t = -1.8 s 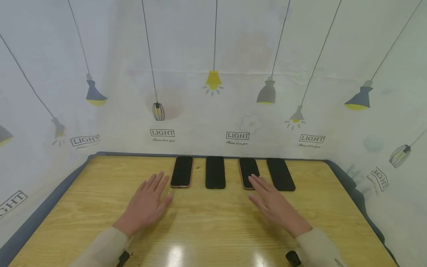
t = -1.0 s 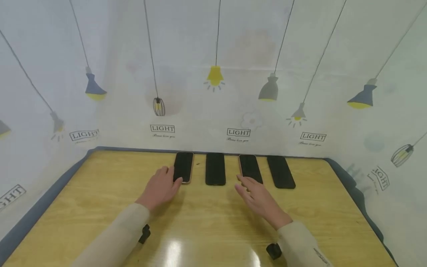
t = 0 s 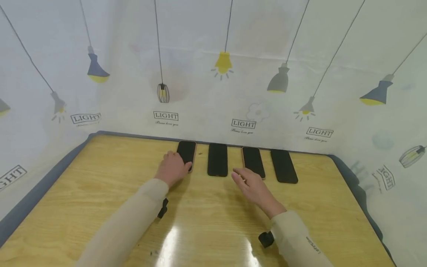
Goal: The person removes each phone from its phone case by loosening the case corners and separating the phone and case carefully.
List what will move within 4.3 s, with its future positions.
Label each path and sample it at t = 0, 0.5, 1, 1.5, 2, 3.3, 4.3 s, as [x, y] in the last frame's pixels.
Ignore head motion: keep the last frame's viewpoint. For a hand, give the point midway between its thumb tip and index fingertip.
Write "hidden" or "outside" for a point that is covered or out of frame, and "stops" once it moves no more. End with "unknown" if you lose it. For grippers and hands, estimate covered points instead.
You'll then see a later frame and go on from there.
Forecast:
smartphone with light blue edges: [186, 155] [186, 154] [186, 155] [188, 160] [190, 166] [221, 186] [221, 188]
pink phone case: [186, 156] [186, 155] [186, 156] [188, 161] [189, 167] [221, 187] [221, 188]
left hand: [184, 159] [186, 161] [186, 163] [190, 172] [189, 170] [216, 191] [218, 193]

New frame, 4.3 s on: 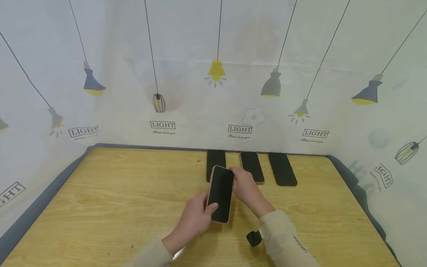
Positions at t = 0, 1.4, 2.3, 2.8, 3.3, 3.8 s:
smartphone with light blue edges: [220, 194] [216, 198] [213, 196] [210, 188] [206, 180] [204, 176]
pink phone case: [220, 195] [216, 199] [213, 197] [210, 188] [206, 180] [204, 177]
left hand: [217, 200] [212, 202] [207, 199] [206, 192] [202, 185] [201, 183]
right hand: [231, 170] [226, 173] [223, 170] [225, 166] [216, 176] [215, 182]

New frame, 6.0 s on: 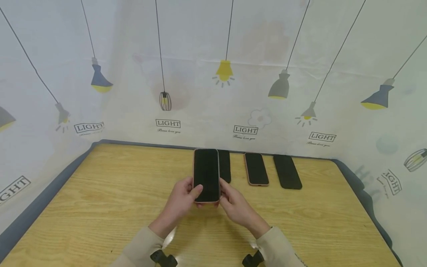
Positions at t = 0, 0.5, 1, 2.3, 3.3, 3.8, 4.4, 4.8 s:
smartphone with light blue edges: [206, 176] [205, 175] [205, 176] [209, 179] [208, 183] [212, 182] [214, 184] [213, 190]
pink phone case: [206, 177] [205, 177] [205, 177] [207, 180] [196, 184] [194, 183] [186, 174] [183, 168]
left hand: [204, 182] [202, 181] [202, 182] [206, 187] [200, 189] [193, 187] [182, 180] [180, 174]
right hand: [216, 182] [216, 182] [220, 189] [217, 191] [215, 190] [219, 190] [221, 194] [221, 199]

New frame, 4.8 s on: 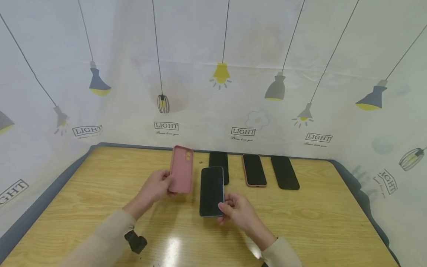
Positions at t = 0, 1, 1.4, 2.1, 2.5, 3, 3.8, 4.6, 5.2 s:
smartphone with light blue edges: [211, 191] [207, 203] [205, 205] [200, 207] [199, 207] [199, 208] [203, 209] stops
pink phone case: [181, 170] [183, 159] [182, 160] [182, 162] [182, 162] [183, 162] [182, 162] [182, 165] [184, 165]
left hand: [178, 176] [178, 165] [178, 166] [178, 167] [178, 168] [178, 167] [178, 167] [175, 169] [176, 170]
right hand: [219, 200] [213, 211] [211, 214] [205, 215] [206, 215] [208, 217] [215, 208] [221, 203] [222, 203]

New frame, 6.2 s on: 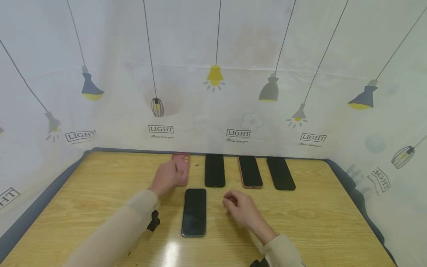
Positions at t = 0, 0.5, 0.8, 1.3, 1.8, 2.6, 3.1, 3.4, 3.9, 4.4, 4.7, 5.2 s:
smartphone in black case: [215, 171] [215, 171] [215, 171] [215, 171] [215, 171] [216, 170] [218, 168] [218, 169] [217, 173] [216, 188] [216, 194] [219, 199]
left hand: [181, 171] [198, 170] [206, 171] [214, 174] [217, 175] [216, 175] [216, 175] [214, 171] [212, 177] [210, 193] [209, 200] [212, 206]
right hand: [224, 196] [226, 193] [228, 194] [228, 197] [229, 197] [233, 196] [236, 193] [237, 193] [241, 190] [241, 183] [238, 179] [234, 179]

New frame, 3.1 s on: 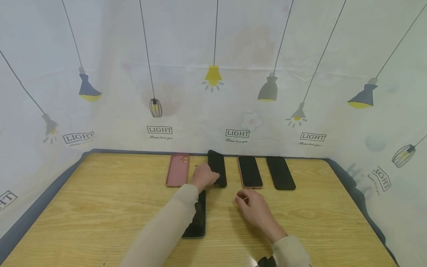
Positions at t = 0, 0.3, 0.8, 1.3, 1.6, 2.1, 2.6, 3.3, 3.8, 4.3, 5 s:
smartphone in black case: [218, 168] [218, 170] [216, 173] [215, 188] [215, 195] [219, 200] [220, 202] stops
left hand: [216, 175] [213, 171] [212, 178] [209, 194] [208, 201] [211, 207] [213, 210] [214, 212] [214, 212] [212, 213] [208, 210]
right hand: [236, 194] [237, 193] [241, 191] [240, 184] [238, 180] [233, 180] [234, 179] [233, 180] [233, 181] [232, 184] [230, 179]

